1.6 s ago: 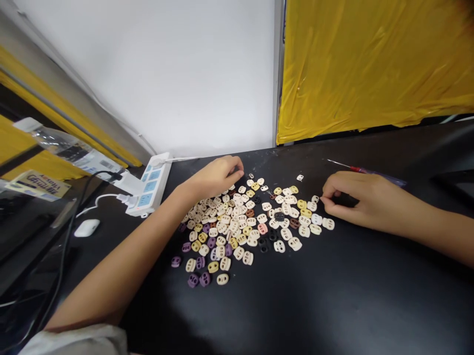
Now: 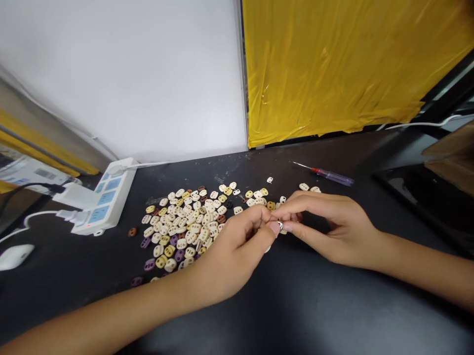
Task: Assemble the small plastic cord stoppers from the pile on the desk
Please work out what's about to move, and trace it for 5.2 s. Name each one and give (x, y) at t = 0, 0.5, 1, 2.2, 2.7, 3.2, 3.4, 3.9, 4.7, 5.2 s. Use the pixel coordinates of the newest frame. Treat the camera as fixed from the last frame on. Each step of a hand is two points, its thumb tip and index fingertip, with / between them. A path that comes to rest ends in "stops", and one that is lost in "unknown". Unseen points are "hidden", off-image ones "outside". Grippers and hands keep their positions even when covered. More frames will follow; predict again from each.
silver cord stopper insert: (280, 226) (278, 223) (295, 230) (306, 249) (308, 251) (306, 263) (307, 265) (308, 266) (301, 254) (305, 261)
dark metallic cord stopper shell: hidden hidden (301, 290) (297, 253) (303, 274) (303, 272) (304, 273) (309, 274) (302, 275) (311, 269)
left hand: (282, 220)/(269, 240) (283, 222)/(275, 238) (299, 296)/(286, 307) (308, 258)/(302, 256) (315, 273)/(302, 277) (312, 269)/(307, 279) (312, 269)/(303, 281) (318, 281)/(304, 284) (306, 255)/(299, 269) (310, 266)/(303, 277)
right hand: (283, 223)/(272, 222) (287, 227)/(272, 231) (303, 234)/(293, 234) (303, 252)/(302, 253) (304, 256)/(310, 252) (310, 261)/(313, 265) (312, 262)/(313, 263) (316, 267)/(307, 268) (308, 275)/(300, 273) (310, 269)/(307, 275)

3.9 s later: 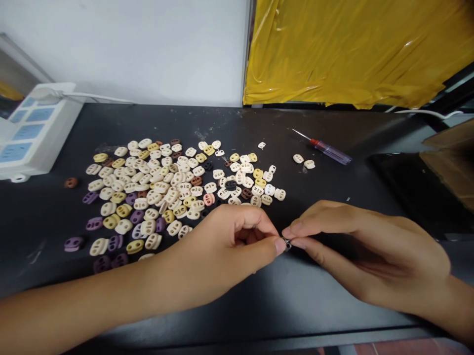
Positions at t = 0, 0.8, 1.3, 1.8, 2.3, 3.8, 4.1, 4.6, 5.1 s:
silver cord stopper insert: (287, 241) (283, 227) (286, 235) (284, 233) (274, 230) (288, 248) (287, 253) (289, 258) (291, 260)
dark metallic cord stopper shell: (286, 248) (276, 248) (287, 242) (287, 236) (288, 228) (299, 249) (297, 253) (294, 260) (295, 261)
left hand: (293, 256)/(278, 258) (288, 229)/(275, 243) (289, 240)/(279, 251) (286, 232)/(278, 248) (271, 220)/(270, 242) (290, 260)/(281, 265) (289, 264)/(281, 268) (286, 269)/(278, 277) (295, 265)/(285, 278)
right hand: (294, 242)/(288, 243) (282, 248)/(275, 246) (285, 242)/(283, 248) (288, 239)/(284, 244) (288, 235)/(280, 234) (289, 257)/(301, 259) (288, 262)/(301, 263) (284, 268)/(300, 268) (286, 268)/(302, 271)

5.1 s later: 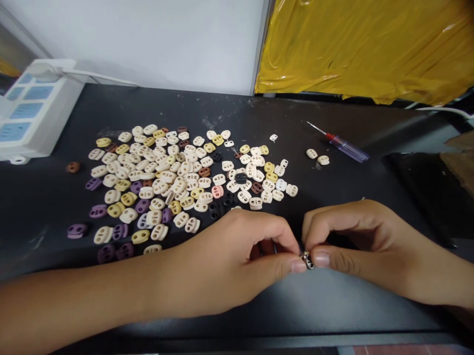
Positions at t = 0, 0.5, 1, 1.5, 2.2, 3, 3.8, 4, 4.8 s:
silver cord stopper insert: (304, 258) (306, 263) (304, 254) (304, 238) (303, 236) (298, 235) (299, 237) (298, 240) (303, 233)
dark metallic cord stopper shell: (309, 260) (310, 266) (308, 256) (310, 241) (308, 236) (305, 236) (305, 239) (304, 241) (308, 231)
left hand: (310, 264)/(297, 277) (308, 276)/(299, 282) (306, 267)/(297, 271) (308, 250)/(301, 249) (317, 247)/(301, 237) (311, 252)/(293, 253) (306, 249)/(289, 257) (309, 257)/(291, 260) (317, 248)/(296, 252)
right hand: (301, 268)/(315, 270) (298, 263)/(314, 277) (303, 262)/(315, 270) (304, 235)/(318, 258) (302, 246)/(306, 249) (297, 246)/(305, 251) (301, 245)/(308, 252) (301, 250)/(308, 256) (302, 235)/(311, 244)

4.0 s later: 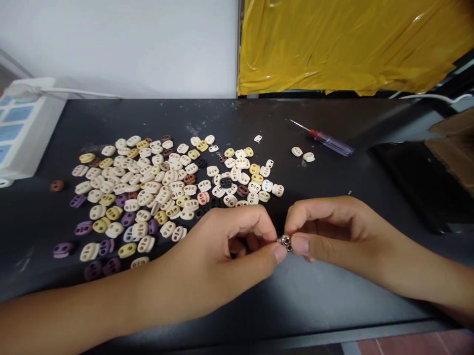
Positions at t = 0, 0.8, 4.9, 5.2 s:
dark metallic cord stopper shell: (287, 243) (290, 233) (283, 186) (283, 186)
left hand: (293, 259)/(275, 263) (298, 249)/(280, 254) (153, 231)/(184, 236) (141, 216)/(150, 218)
right hand: (281, 253)/(293, 257) (284, 237)/(296, 245) unknown

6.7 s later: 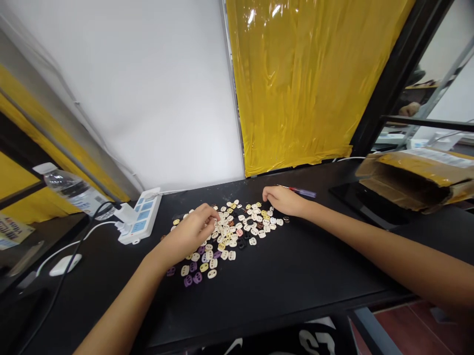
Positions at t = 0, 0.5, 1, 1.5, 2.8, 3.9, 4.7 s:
left hand: (215, 220)/(219, 224) (229, 220)/(224, 218) (225, 215)/(229, 214) (222, 213)/(223, 211) (230, 218)/(225, 212) stops
right hand: (270, 195)/(265, 203) (253, 200)/(251, 200) (238, 208)/(239, 209) (243, 205)/(242, 209) (231, 221)/(229, 223) (225, 216)/(225, 213) (228, 219)/(230, 213)

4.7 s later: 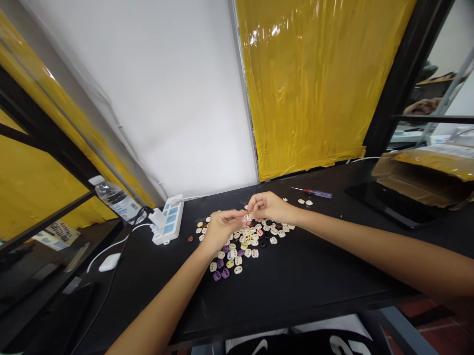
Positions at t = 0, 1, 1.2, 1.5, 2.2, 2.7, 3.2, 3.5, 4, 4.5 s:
white plastic cord stopper: (247, 218) (246, 215) (238, 209) (229, 207) (234, 211) (234, 212) hidden hidden hidden hidden
left hand: (253, 219)/(249, 213) (252, 218)/(248, 211) (241, 210)/(241, 203) (230, 207)/(234, 203) (231, 216)/(234, 209) (233, 216)/(237, 217) (234, 220)/(244, 219) (228, 220)/(239, 222) (236, 219)/(239, 217) (235, 221)/(238, 216)
right hand: (249, 219)/(250, 213) (246, 217)/(250, 211) (259, 191)/(262, 191) (287, 189)/(283, 191) (287, 197)/(283, 201) (285, 198)/(283, 199) (280, 199)/(274, 197) (261, 233)/(249, 225) stops

